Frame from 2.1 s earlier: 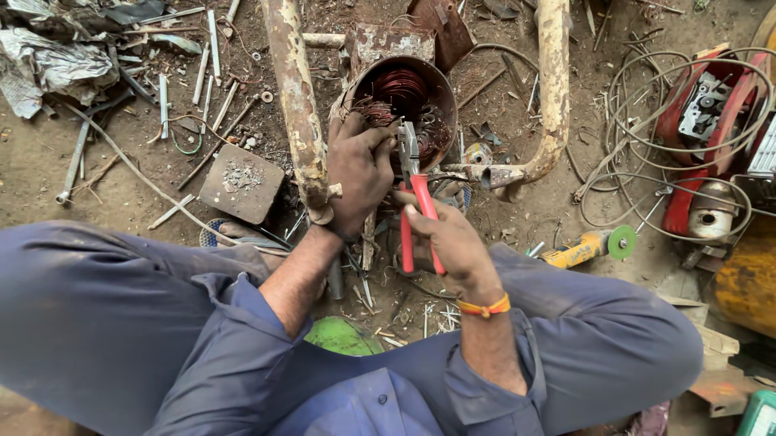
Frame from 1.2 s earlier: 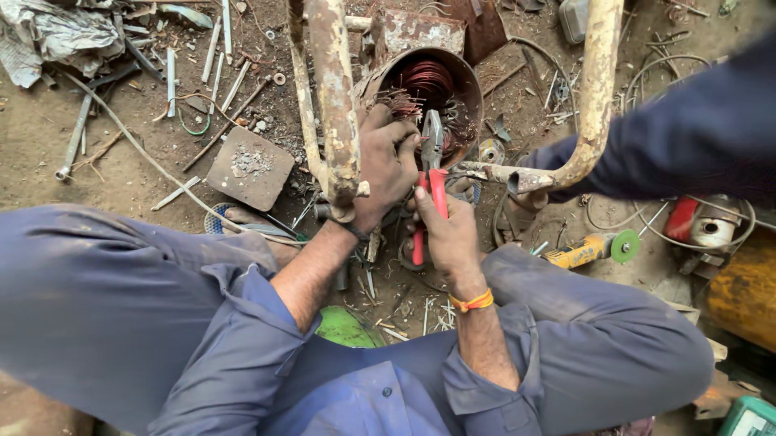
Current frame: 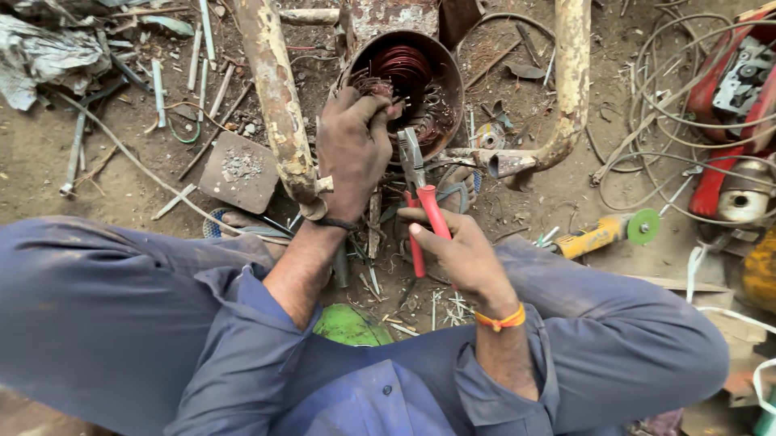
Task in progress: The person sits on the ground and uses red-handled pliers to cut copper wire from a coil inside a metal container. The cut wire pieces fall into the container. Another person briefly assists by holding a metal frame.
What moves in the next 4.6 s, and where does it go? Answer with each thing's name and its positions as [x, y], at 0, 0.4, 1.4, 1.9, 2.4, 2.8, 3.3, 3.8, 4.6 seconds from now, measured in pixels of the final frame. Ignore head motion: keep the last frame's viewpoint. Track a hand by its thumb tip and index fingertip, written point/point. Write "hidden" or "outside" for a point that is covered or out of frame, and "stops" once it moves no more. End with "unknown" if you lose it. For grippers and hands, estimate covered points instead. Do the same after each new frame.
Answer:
red-handled pliers: [421, 197] [448, 199] [421, 194] [430, 182] [422, 174] [419, 175] [418, 168] [418, 167] [447, 196]
left hand: [383, 110]/[387, 102] [382, 132]/[389, 116] [395, 110]/[399, 104] [379, 129]/[389, 118] [388, 114]/[395, 107] [391, 120]/[394, 114] [393, 114]/[387, 109] [394, 114]/[395, 108] [396, 142]/[382, 127]
right hand: [414, 233]/[403, 214] [438, 236]/[427, 217] [422, 211]/[406, 211] [441, 189]/[417, 197] [424, 190]/[408, 188] [425, 185]/[400, 186] [417, 175]/[406, 181] [402, 170]/[401, 194] [440, 205]/[425, 210]

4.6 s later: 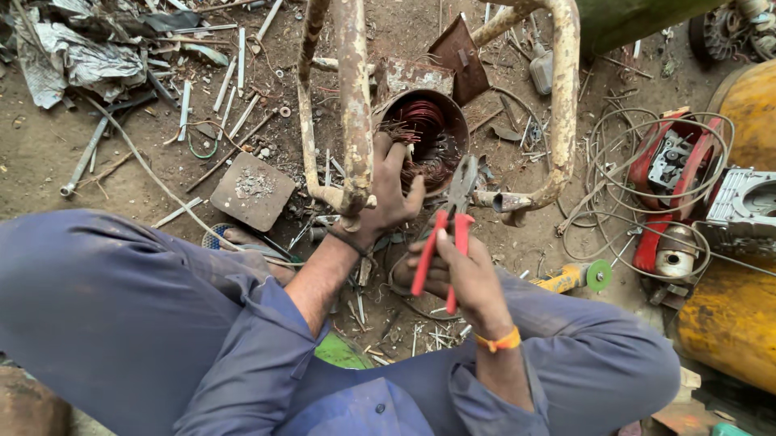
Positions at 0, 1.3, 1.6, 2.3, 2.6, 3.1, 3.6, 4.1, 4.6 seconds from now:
red-handled pliers: [450, 226] [407, 238] [426, 236] [433, 218] [426, 204] [405, 198] [411, 203] [414, 209] [412, 212]
left hand: [411, 176]/[400, 163] [392, 158]/[401, 149] [406, 146]/[412, 142] [415, 149]/[421, 146] [417, 159]/[428, 141] [415, 201]/[411, 197] [428, 230]/[397, 237] [437, 235]/[412, 246] [424, 234]/[413, 240]
right hand: [444, 234]/[429, 238] [394, 269]/[394, 240] [415, 268]/[403, 240] [427, 234]/[409, 218] [415, 201]/[406, 206] [393, 186]/[381, 201] [442, 209]/[419, 222] [419, 232]/[402, 235] [400, 241]/[393, 227]

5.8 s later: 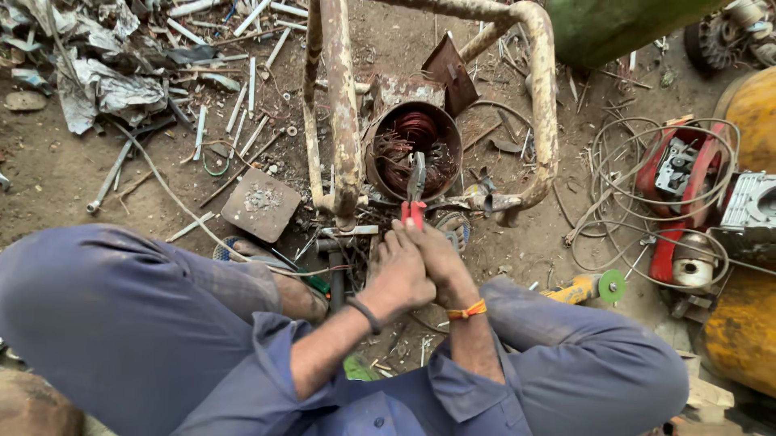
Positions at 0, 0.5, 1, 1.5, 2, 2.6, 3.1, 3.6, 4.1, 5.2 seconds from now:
red-handled pliers: [413, 211] [416, 217] [421, 214] [416, 215] [532, 209] [567, 225] [556, 228] [463, 246] [436, 229] [430, 214]
left hand: [420, 269]/[400, 224] [404, 180]/[406, 169] [405, 185]/[411, 181] [402, 186]/[402, 176] [392, 171]/[397, 161] [432, 223]/[393, 175] [439, 209]/[437, 156] [403, 187]/[402, 191] [403, 168]/[409, 171] [418, 191]/[415, 178]
right hand: [408, 221]/[395, 223] [416, 224]/[402, 230] [427, 215]/[412, 225] [407, 222]/[401, 240] [518, 237]/[490, 235] [551, 243]/[530, 237] [531, 258]/[520, 222] [456, 293]/[452, 243] [425, 264]/[420, 230] [420, 235]/[416, 229]

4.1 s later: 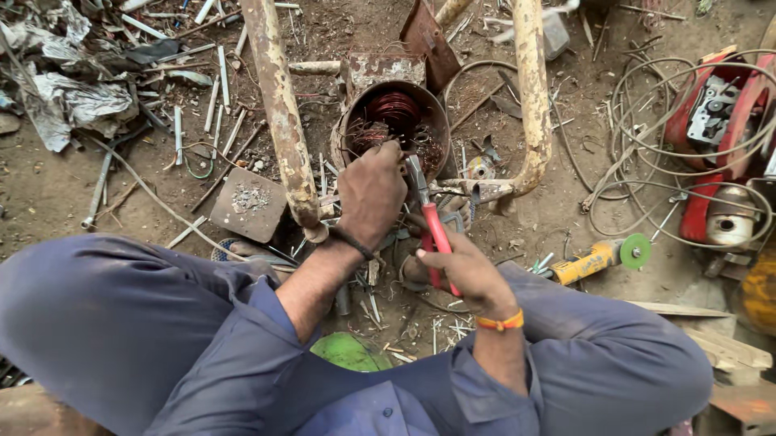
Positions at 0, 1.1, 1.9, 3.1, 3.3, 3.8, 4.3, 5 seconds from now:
red-handled pliers: [428, 218] [422, 200] [425, 199] [427, 221] [446, 231] [441, 239] [443, 252] [423, 246]
left hand: [385, 156]/[392, 159] [403, 181]/[400, 166] [466, 225]/[415, 218] [389, 186]/[386, 178] [413, 181]/[407, 155] [382, 170]/[383, 160] [386, 172]/[389, 182] [390, 154]/[396, 142]
right hand: [418, 257]/[412, 219] [413, 225]/[409, 217] [433, 221]/[417, 215] [423, 249]/[416, 254] [444, 261]/[443, 267] [441, 262]/[441, 251] [444, 272]/[435, 270] [420, 277]/[408, 268]

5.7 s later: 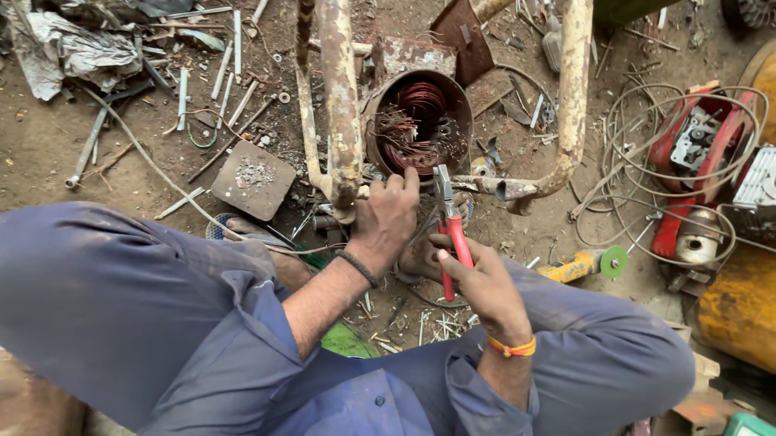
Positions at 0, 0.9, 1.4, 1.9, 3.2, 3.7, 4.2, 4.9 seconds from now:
red-handled pliers: [450, 225] [445, 209] [446, 188] [441, 187] [440, 237] [440, 224] [449, 205] [438, 197]
left hand: [399, 195]/[406, 167] [410, 176]/[422, 138] [424, 184]/[424, 141] [427, 183]/[425, 222] [430, 205]/[428, 229] [446, 195]/[437, 223] [446, 182]/[447, 204] [421, 193]/[433, 216]
right hand: [438, 255]/[432, 237] [441, 234]/[431, 223] [443, 204]/[431, 201] [433, 191]/[420, 197] [431, 257]/[418, 248] [445, 240]/[434, 241] [454, 197]/[432, 204] [437, 191]/[425, 199]

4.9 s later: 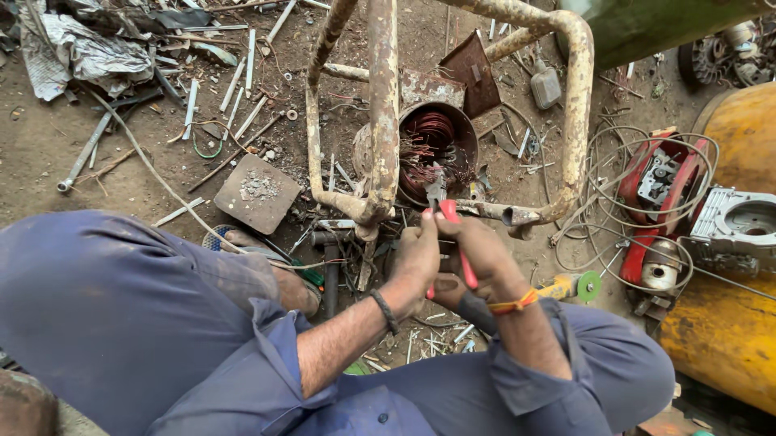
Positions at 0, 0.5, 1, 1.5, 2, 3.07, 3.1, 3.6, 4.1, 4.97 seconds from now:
red-handled pliers: [441, 220] [431, 215] [428, 218] [425, 216] [430, 240] [465, 260] [462, 259] [422, 225] [423, 217] [461, 286]
left hand: [426, 216]/[435, 237] [424, 200]/[433, 224] [460, 246]/[454, 242] [451, 245]/[428, 240] [430, 222]/[403, 216] [411, 170]/[413, 186] [409, 168]/[413, 185] [396, 171]/[398, 191] [393, 175]/[391, 205] [394, 170]/[403, 168]
right hand: [442, 214]/[428, 221] [422, 224]/[418, 229] [420, 236]/[409, 244] [416, 234]/[402, 238] [428, 262]/[410, 253] [462, 296]/[454, 294] [462, 297]/[456, 295] [422, 250]/[405, 255] [415, 237]/[405, 240] [473, 317]/[472, 325]

